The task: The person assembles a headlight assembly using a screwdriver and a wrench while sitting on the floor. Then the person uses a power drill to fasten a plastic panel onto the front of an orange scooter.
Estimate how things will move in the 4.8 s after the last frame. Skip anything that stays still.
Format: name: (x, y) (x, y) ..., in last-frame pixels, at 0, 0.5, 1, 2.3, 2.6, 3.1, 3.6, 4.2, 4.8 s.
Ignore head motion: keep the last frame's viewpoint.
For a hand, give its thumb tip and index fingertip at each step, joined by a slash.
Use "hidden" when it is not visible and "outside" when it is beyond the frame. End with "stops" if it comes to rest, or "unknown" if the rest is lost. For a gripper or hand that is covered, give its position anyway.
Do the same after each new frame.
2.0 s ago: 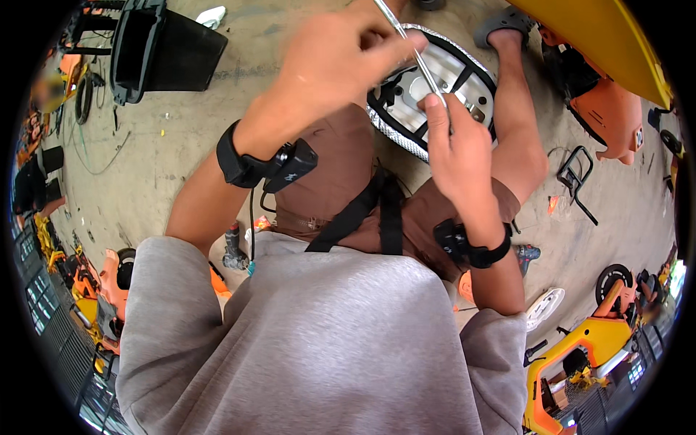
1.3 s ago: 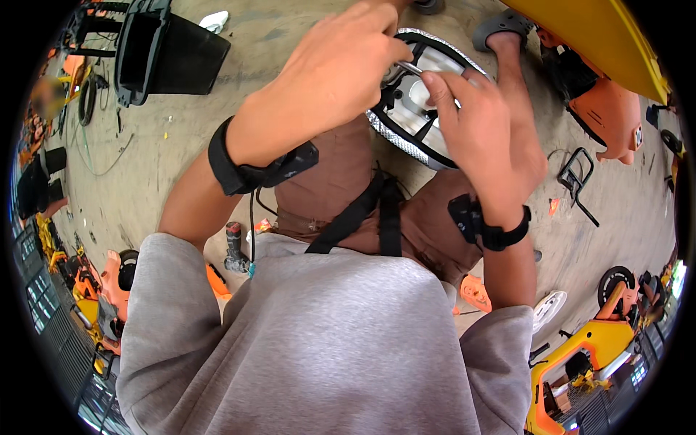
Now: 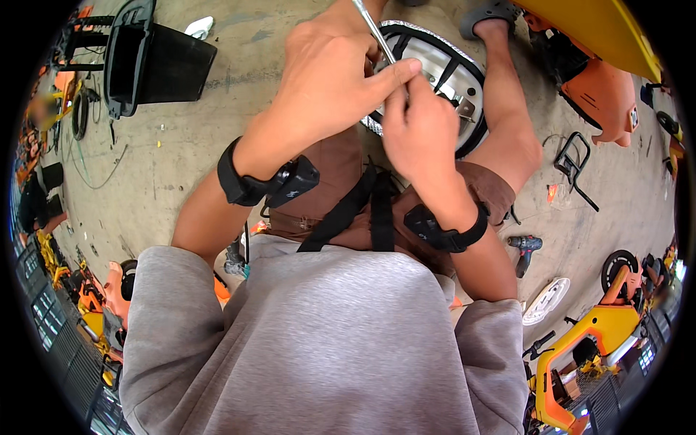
silver T-handle socket wrench: (390, 59) (400, 81) (368, 71) (373, 46) (430, 55) (364, 69) (428, 77) (400, 87) (381, 61)
left hand: (404, 65)/(369, 57) (391, 83)/(380, 78) (379, 26)/(371, 2) (360, 33)/(364, 18) (436, 37)/(407, 33) (422, 97)/(418, 93) (424, 154)/(420, 134) (387, 110)/(392, 78) (377, 53)/(335, 28)
right hand: (385, 83)/(396, 87) (415, 67)/(409, 30) (348, 79)/(373, 102) (410, 74)/(410, 64) (420, 79)/(388, 75) (348, 88)/(345, 70) (402, 48)/(408, 58) (438, 80)/(434, 45) (427, 71)/(433, 70)

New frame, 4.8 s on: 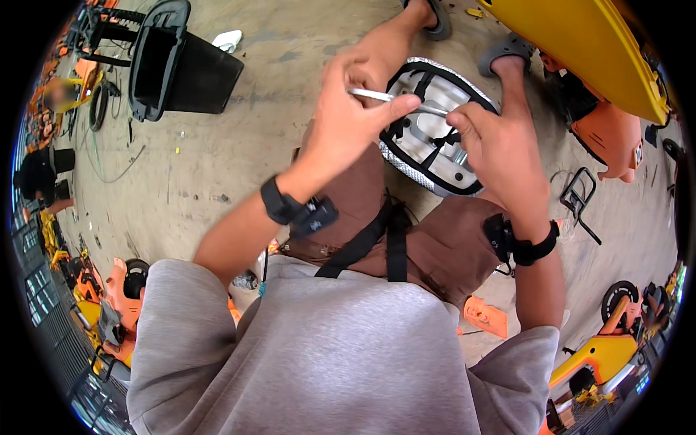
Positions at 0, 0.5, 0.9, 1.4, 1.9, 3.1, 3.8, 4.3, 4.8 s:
silver T-handle socket wrench: (413, 105) (369, 113) (371, 106) (366, 81) (360, 108) (397, 102) (398, 67) (379, 60) (424, 120)
left hand: (412, 99)/(372, 66) (384, 92)/(380, 82) (392, 97)/(385, 73) (385, 102)/(375, 85) (371, 110)/(396, 109) (405, 70)/(433, 19) (404, 82)/(411, 56) (399, 60)/(396, 55) (419, 126)/(451, 123)
right hand: (454, 119)/(459, 117) (444, 133)/(429, 130) (488, 120)/(470, 121) (489, 115)/(474, 115) (490, 110)/(474, 112) (490, 115)/(475, 115) stops

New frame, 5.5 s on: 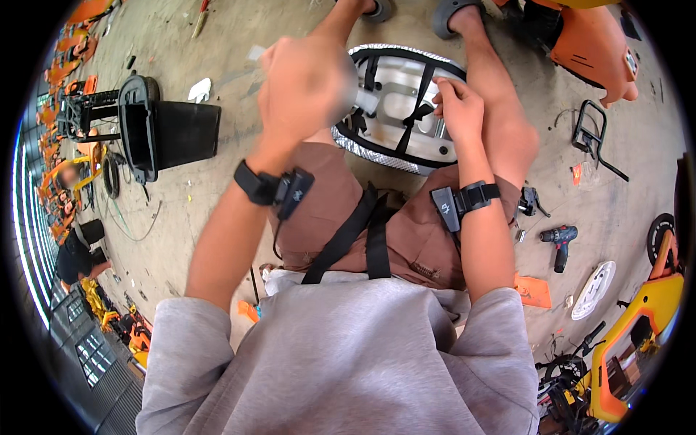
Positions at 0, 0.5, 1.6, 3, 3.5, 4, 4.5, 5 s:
silver T-handle socket wrench: (315, 82) (295, 115) (325, 98) (338, 120) (361, 100) (351, 89) (286, 97) (295, 113)
left hand: (333, 73)/(329, 82) (306, 93)/(260, 52) (341, 55)/(326, 44) (348, 118)/(353, 107) (368, 108)/(374, 99) (371, 100)/(375, 93) (321, 82)/(320, 76) (312, 105)/(302, 104)

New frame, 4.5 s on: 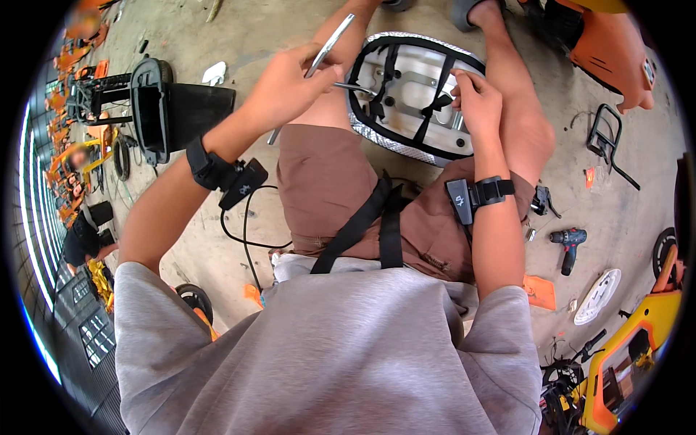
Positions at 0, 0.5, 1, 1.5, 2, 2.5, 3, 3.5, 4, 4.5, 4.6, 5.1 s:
silver T-handle socket wrench: (304, 79) (313, 97) (351, 76) (353, 111) (384, 68) (382, 87) (358, 99) (368, 88) (356, 90) (362, 94) (366, 93) (366, 71)
left hand: (341, 66)/(340, 60) (331, 89)/(321, 87) (359, 83)/(363, 65) (348, 109)/(369, 102) (381, 76)/(387, 64) (374, 89)/(373, 78) (350, 96)/(363, 86) (363, 91)/(358, 85) (354, 92)/(341, 86) (357, 100)/(343, 90) (363, 99)/(350, 89) (369, 84)/(361, 67)
right hand: (457, 74)/(450, 74) (458, 72)/(451, 73) (453, 71)/(446, 72) (446, 71)/(440, 72) (461, 72)/(453, 72) (459, 73)/(452, 74) (453, 73)/(445, 75) (465, 67)/(451, 68) (511, 41)/(504, 27) (420, 43)/(397, 54) (389, 59)/(388, 67) (393, 41)/(426, 78)

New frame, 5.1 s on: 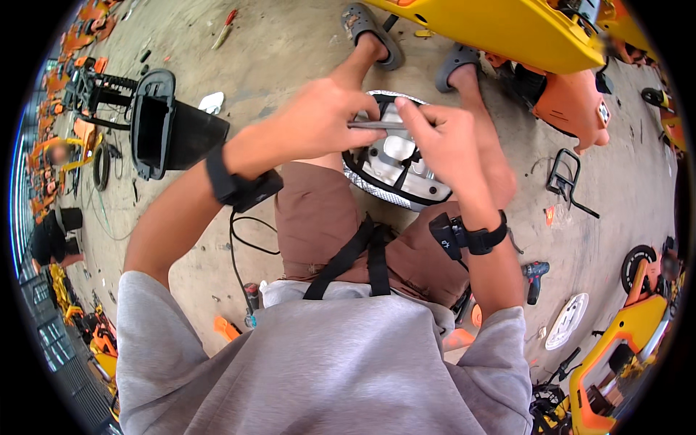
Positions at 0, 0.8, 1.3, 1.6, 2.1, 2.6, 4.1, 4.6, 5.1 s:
silver T-handle socket wrench: (372, 125) (449, 137) (470, 150) (470, 147) (402, 130) (405, 128) (356, 110) (466, 162) (581, 330)
silver-covered scooter seat with black straps: (398, 150) (398, 150) (398, 150) (398, 150) (398, 150) (398, 150) (398, 150) (398, 150) (410, 158)
left hand: (373, 136)/(368, 121) (449, 146)/(448, 134) (476, 160)/(478, 147) (470, 153)/(471, 141) (416, 135)/(412, 125) (412, 134)/(408, 127) (368, 112)/(364, 105) (446, 197)/(457, 133) (408, 145)/(399, 134)
right hand: (398, 105)/(416, 135) (478, 125)/(483, 156) (504, 143)/(509, 170) (512, 143)/(506, 161) (478, 139)/(480, 140) (474, 155)/(473, 153) (501, 157)/(494, 151) (469, 157)/(455, 140) (590, 311)/(587, 290)

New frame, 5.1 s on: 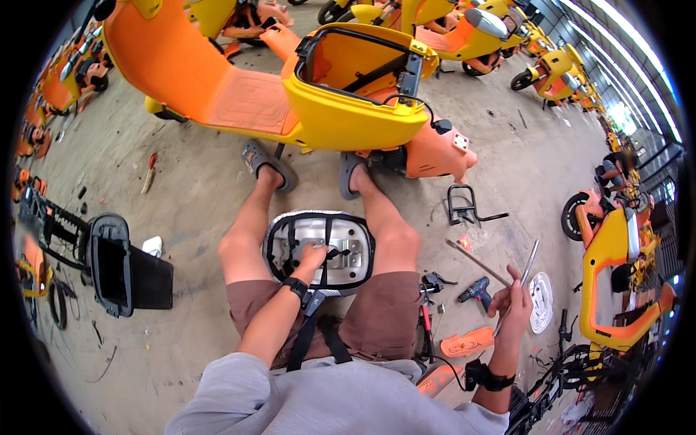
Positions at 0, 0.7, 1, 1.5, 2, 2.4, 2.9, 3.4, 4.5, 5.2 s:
silver T-handle socket wrench: (514, 288) (447, 332) (440, 331) (448, 323) (455, 323) (455, 336) (456, 338) (441, 349) hidden (445, 368)
silver-covered scooter seat with black straps: (320, 252) (307, 250) (309, 244) (260, 197) (187, 216) (194, 218) stops
left hand: (313, 243)/(303, 237) (309, 245)/(313, 248) (304, 226)/(304, 233) (235, 182)/(233, 184) (179, 211)/(181, 214) (222, 167)/(217, 172) (485, 402)/(460, 391) (424, 336)/(404, 331) (316, 142)/(318, 144) (338, 206)/(331, 198)
right hand: (509, 271)/(498, 261) (442, 334)/(440, 340) (437, 335)/(436, 341) (442, 326)/(442, 331) (453, 330)/(454, 334) (445, 336)/(445, 338) (444, 341)/(442, 342) (434, 349)/(433, 348) (433, 332)/(439, 331) (450, 360)/(441, 363)

